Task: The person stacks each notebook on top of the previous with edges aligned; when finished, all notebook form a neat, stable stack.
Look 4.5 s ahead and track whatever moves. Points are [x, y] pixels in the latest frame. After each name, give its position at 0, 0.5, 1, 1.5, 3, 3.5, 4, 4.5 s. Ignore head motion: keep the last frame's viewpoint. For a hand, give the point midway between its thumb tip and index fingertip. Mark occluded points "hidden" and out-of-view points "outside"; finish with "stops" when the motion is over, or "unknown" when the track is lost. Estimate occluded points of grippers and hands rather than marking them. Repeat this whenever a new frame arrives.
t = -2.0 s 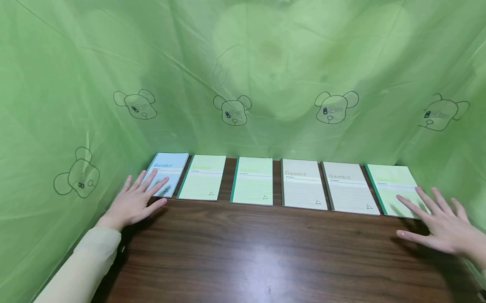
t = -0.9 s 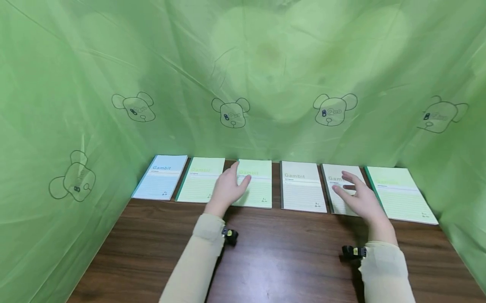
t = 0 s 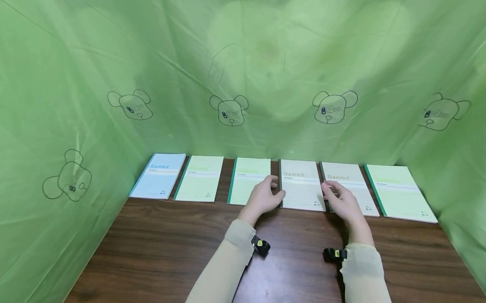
grey Gambit notebook: [301, 184] [301, 184] [301, 184] [301, 183] [281, 173] [264, 174] [252, 177] [250, 180]
left hand: [279, 184] [284, 189] [285, 187] [279, 185] [259, 178] [242, 178] [232, 183] [229, 185]
right hand: [324, 183] [321, 187] [324, 187] [321, 190] [300, 182] [282, 182] [270, 186] [266, 188]

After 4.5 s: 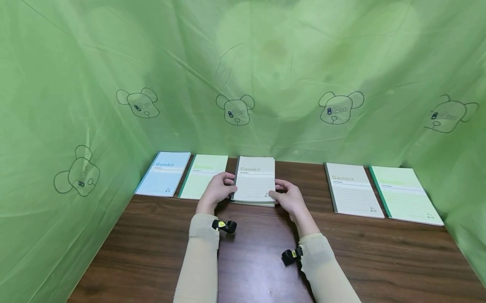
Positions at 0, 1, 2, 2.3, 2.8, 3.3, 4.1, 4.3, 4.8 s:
left hand: [234, 184] [234, 183] [235, 181] [237, 177] [257, 170] [296, 178] [331, 188] [335, 192] [337, 196]
right hand: [271, 188] [272, 193] [273, 190] [280, 182] [319, 179] [365, 187] [383, 193] [382, 195] [376, 196]

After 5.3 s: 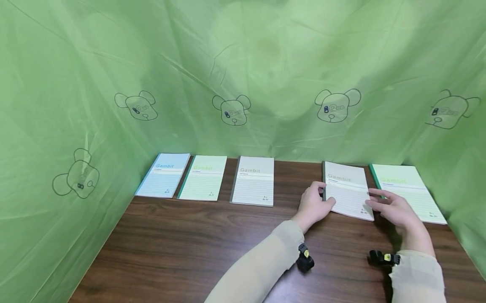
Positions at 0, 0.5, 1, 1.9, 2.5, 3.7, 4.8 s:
grey Gambit notebook: [347, 190] [342, 191] [343, 191] [322, 181] [292, 175] [257, 171] [254, 178]
left hand: [330, 193] [317, 194] [320, 198] [299, 187] [269, 181] [236, 180] [232, 186]
right hand: [371, 196] [364, 198] [364, 198] [343, 187] [310, 181] [275, 178] [267, 187]

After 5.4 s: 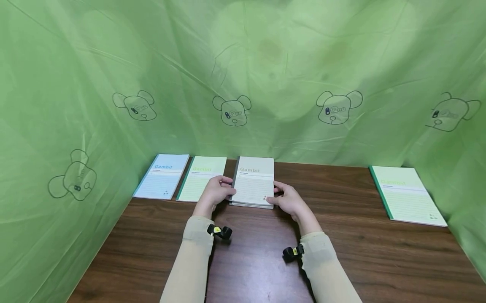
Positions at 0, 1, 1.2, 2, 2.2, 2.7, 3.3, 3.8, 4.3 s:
left hand: [232, 188] [232, 190] [232, 190] [234, 186] [238, 182] [267, 176] [331, 182] [367, 194] [374, 206]
right hand: [269, 191] [270, 192] [270, 192] [270, 192] [272, 191] [322, 188] [405, 189] [436, 199] [430, 207]

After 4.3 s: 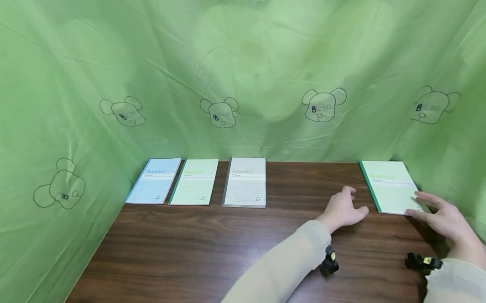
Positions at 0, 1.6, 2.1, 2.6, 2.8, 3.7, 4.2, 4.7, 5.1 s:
light green notebook with dark green spine: [393, 187] [364, 196] [364, 196] [363, 191] [357, 188] [300, 173] [265, 165] [249, 163] [244, 169]
left hand: [363, 201] [345, 198] [343, 200] [341, 197] [334, 194] [281, 181] [245, 172] [230, 173] [226, 177]
right hand: [417, 200] [394, 201] unknown

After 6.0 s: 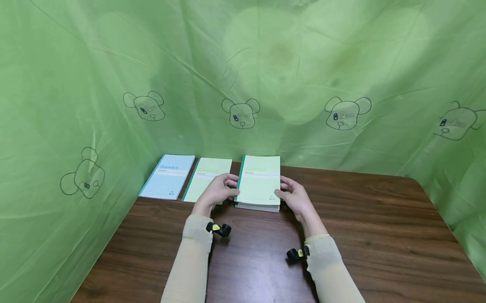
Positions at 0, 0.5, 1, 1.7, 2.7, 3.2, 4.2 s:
left hand: [238, 186] [238, 186] [238, 188] [239, 190] [240, 190] [233, 183] [188, 176]
right hand: [277, 184] [276, 186] [276, 189] [277, 192] [277, 192] [274, 185] [223, 181]

